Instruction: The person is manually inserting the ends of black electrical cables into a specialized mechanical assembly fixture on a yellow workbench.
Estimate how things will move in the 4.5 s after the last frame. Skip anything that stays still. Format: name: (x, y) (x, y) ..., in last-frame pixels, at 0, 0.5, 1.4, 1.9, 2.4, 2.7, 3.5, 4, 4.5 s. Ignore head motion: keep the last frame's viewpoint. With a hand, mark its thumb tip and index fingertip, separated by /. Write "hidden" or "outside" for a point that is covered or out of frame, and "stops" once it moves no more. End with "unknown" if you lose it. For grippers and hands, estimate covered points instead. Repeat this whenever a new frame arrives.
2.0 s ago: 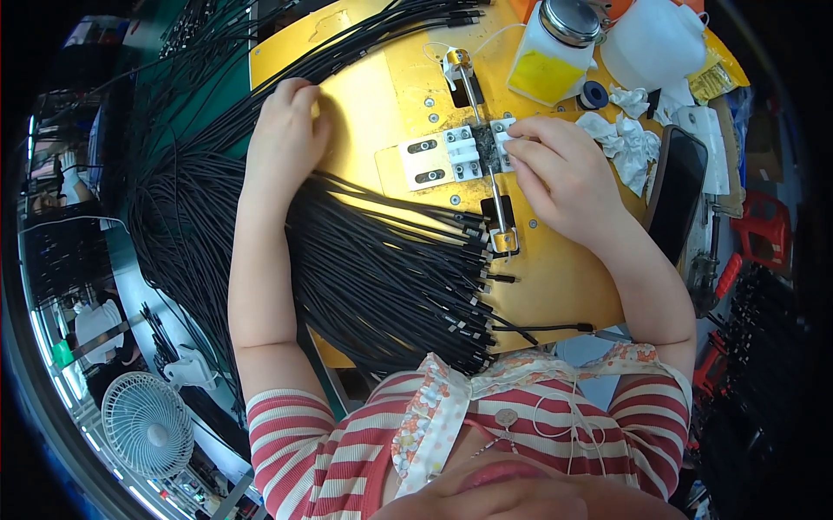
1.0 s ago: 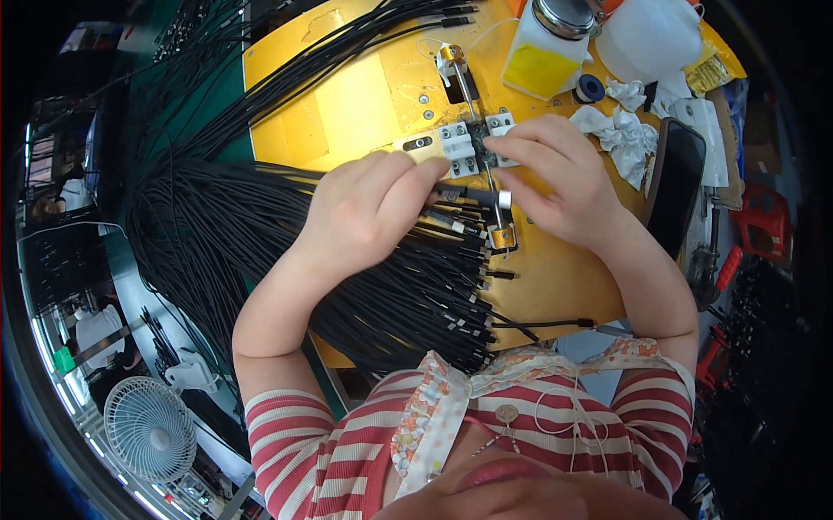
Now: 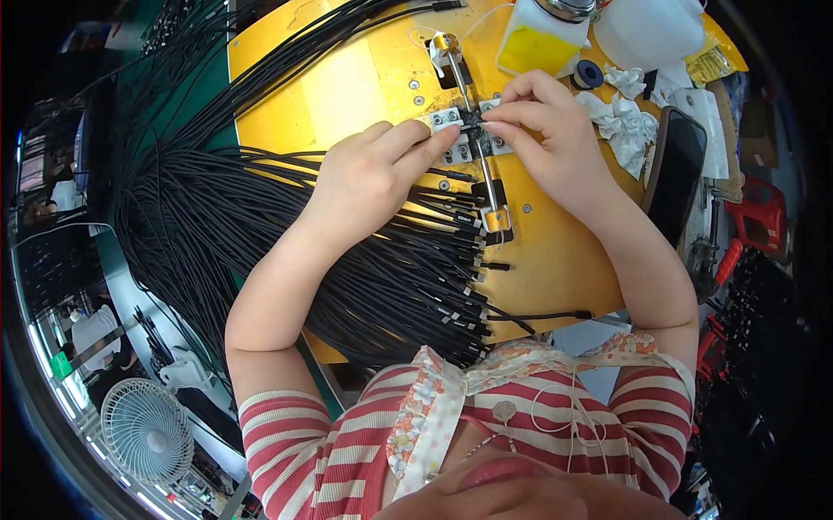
pair of black cables: (466, 127) (462, 132) (452, 187) (455, 182) (463, 128) (463, 130) (405, 153) hidden hidden
small bunch of black cables: (336, 30) (336, 30) (336, 30) (336, 30) (336, 30) (336, 30) (336, 30) (350, 15) outside
left hand: (407, 164)/(455, 131) (403, 168)/(451, 133) (414, 203)/(429, 176) (439, 190)/(459, 155) (401, 164)/(446, 131) (403, 164)/(444, 131) (399, 192)/(385, 180) (335, 50)/(340, 7) outside
right hand: (496, 129)/(494, 124) (482, 174)/(483, 157) (500, 185)/(500, 168) (501, 182)/(492, 173) (499, 135)/(497, 127) (503, 145)/(499, 135) stops

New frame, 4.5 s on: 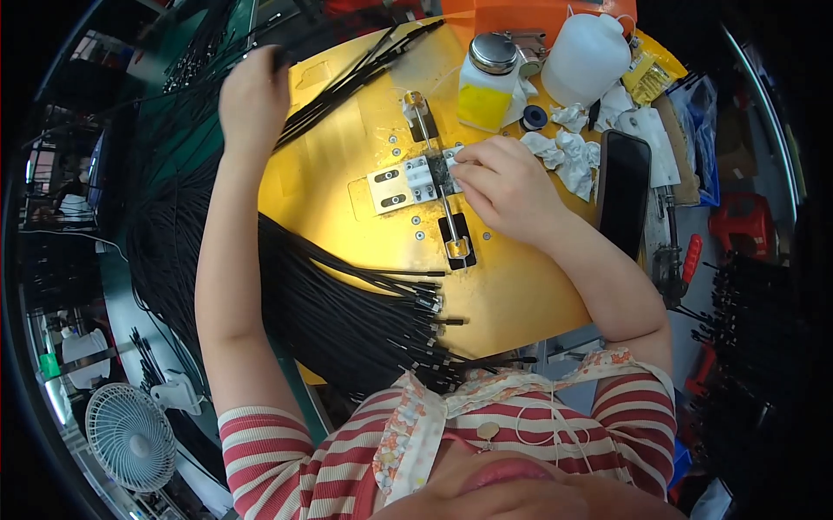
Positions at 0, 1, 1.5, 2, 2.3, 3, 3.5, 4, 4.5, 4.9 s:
small bunch of black cables: (294, 52) (395, 232) (402, 226) (410, 218) (406, 217) (402, 218) (405, 216) (402, 217) (399, 218) (395, 215)
left hand: (287, 62)/(281, 56) (404, 221)/(422, 190) (408, 214)/(420, 187) (397, 207)/(425, 175) (398, 206)/(425, 178) (397, 211)/(424, 177) (385, 211)/(427, 178) (386, 213)/(424, 181) (396, 213)/(423, 182) (386, 212)/(412, 185)
right hand: (466, 187)/(462, 179) (466, 228)/(447, 207) (460, 205)/(453, 194) (459, 174)/(462, 169) (464, 181)/(464, 172) (472, 210)/(458, 196) (460, 178)/(458, 168) (465, 183)/(465, 175) (478, 230)/(461, 215) (465, 194)/(461, 186)

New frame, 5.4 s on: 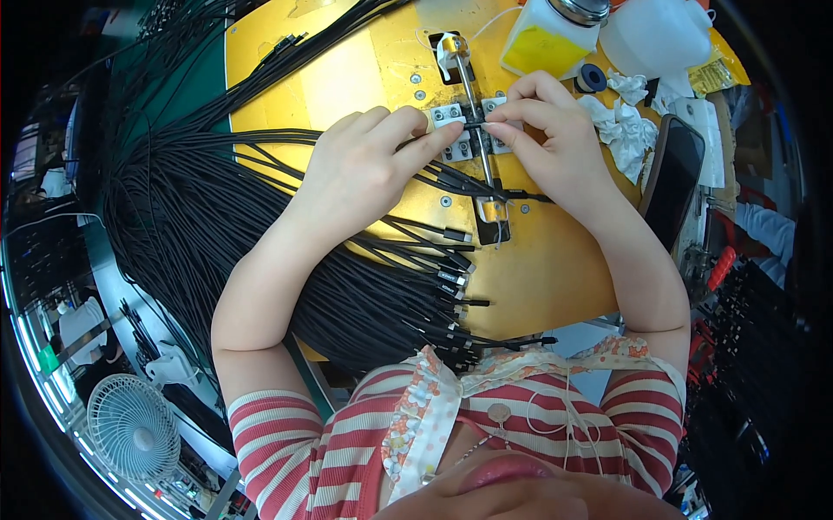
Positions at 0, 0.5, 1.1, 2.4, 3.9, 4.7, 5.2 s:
small bunch of black cables: (440, 175) (436, 177) (441, 169) (445, 171) (441, 180) (464, 169) (476, 191)
left hand: (396, 159)/(453, 130) (402, 165)/(451, 133) (406, 164)/(449, 129) (410, 164)/(452, 130) (416, 158)/(456, 123) (411, 161)/(451, 125) (458, 254)/(464, 218)
right hand: (495, 131)/(496, 122) (502, 196)/(506, 181) (511, 162)/(507, 147) (529, 180)/(525, 159) (504, 128)/(504, 121) (574, 159)/(564, 133) (513, 192)/(506, 172)

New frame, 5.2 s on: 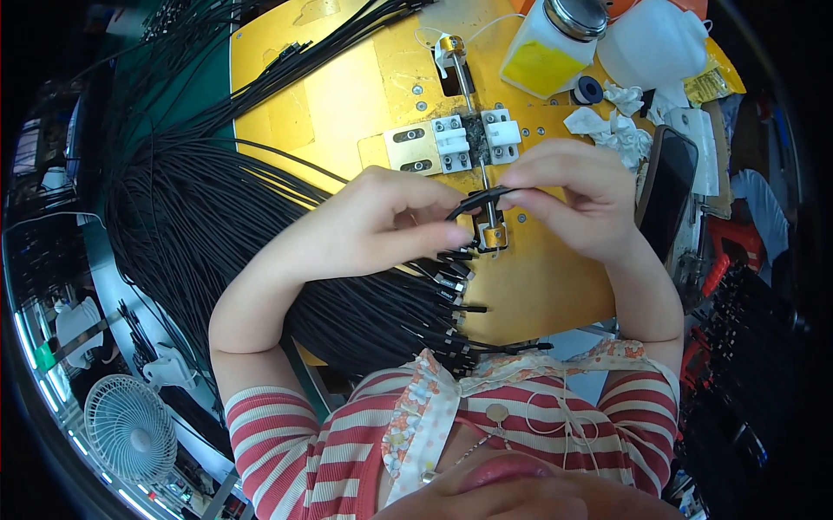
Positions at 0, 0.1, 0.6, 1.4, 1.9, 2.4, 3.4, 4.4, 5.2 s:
small bunch of black cables: (475, 200) (474, 193) (471, 140) (463, 139) (434, 141) hidden hidden hidden hidden
small bunch of black cables: (323, 51) (323, 51) (323, 51) (323, 51) (323, 51) (370, 12) (425, 227) (433, 184) (433, 186)
left hand: (456, 260)/(463, 226) (466, 240)/(464, 230) (417, 172)/(454, 134) (404, 171)/(446, 139) (395, 165)/(423, 135) (355, 26)/outside (416, 188)/(442, 164) (398, 169)/(453, 141) (390, 173)/(446, 140)
right hand: (510, 201)/(504, 182) (502, 196)/(495, 179) (500, 150)/(497, 136) (501, 155)/(500, 142) (499, 167)/(498, 155) (505, 159)/(509, 150) (483, 228)/(456, 204) (504, 151)/(499, 133) (505, 167)/(500, 155)

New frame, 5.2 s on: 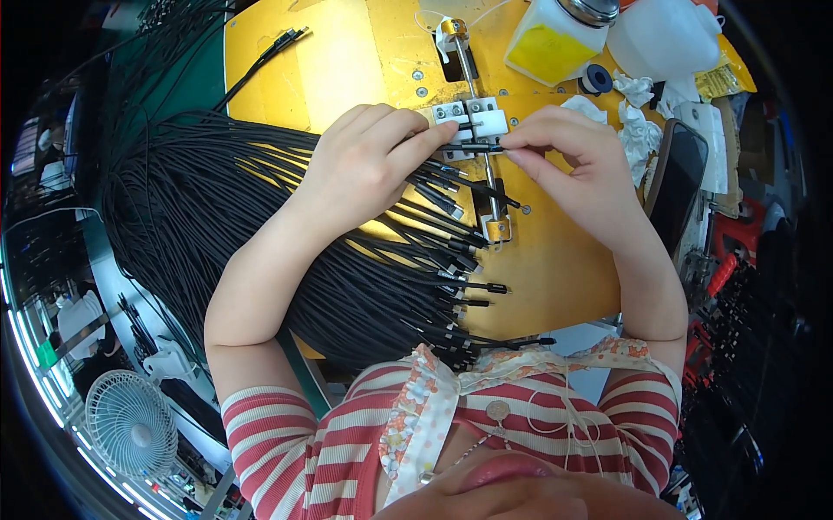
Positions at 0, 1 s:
right hand: (511, 157)/(505, 144) (507, 140)/(509, 129)

